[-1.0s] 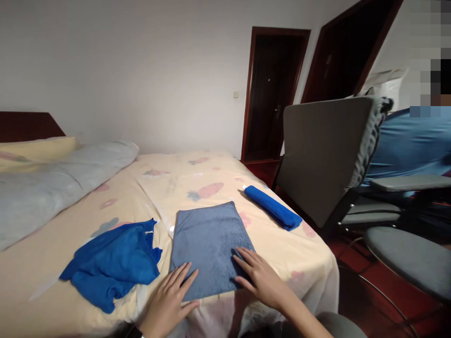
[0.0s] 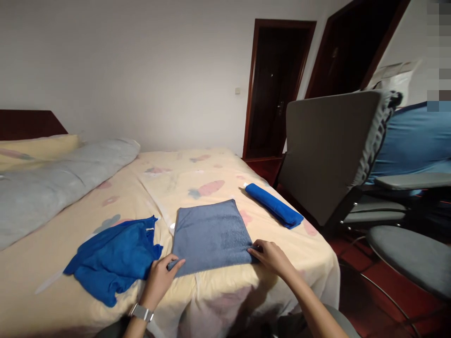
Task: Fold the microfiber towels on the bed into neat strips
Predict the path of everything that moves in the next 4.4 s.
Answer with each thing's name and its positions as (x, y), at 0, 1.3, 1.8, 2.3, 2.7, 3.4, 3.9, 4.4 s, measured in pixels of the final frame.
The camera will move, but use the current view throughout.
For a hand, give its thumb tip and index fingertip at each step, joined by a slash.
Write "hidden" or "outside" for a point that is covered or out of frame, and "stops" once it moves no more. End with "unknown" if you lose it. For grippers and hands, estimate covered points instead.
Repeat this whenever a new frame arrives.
gray-blue microfiber towel: (211, 237) (209, 235) (209, 227) (209, 231) (208, 233) (208, 231) (207, 224) (207, 221)
left hand: (184, 259)/(180, 264) (183, 272)/(191, 261) unknown
right hand: (249, 248)/(253, 251) (248, 261)/(237, 248) (247, 233)/(241, 228) (247, 229)/(244, 227) (235, 239)/(229, 232) (243, 250)/(238, 233) (244, 228)/(239, 221) (240, 218)/(242, 214)

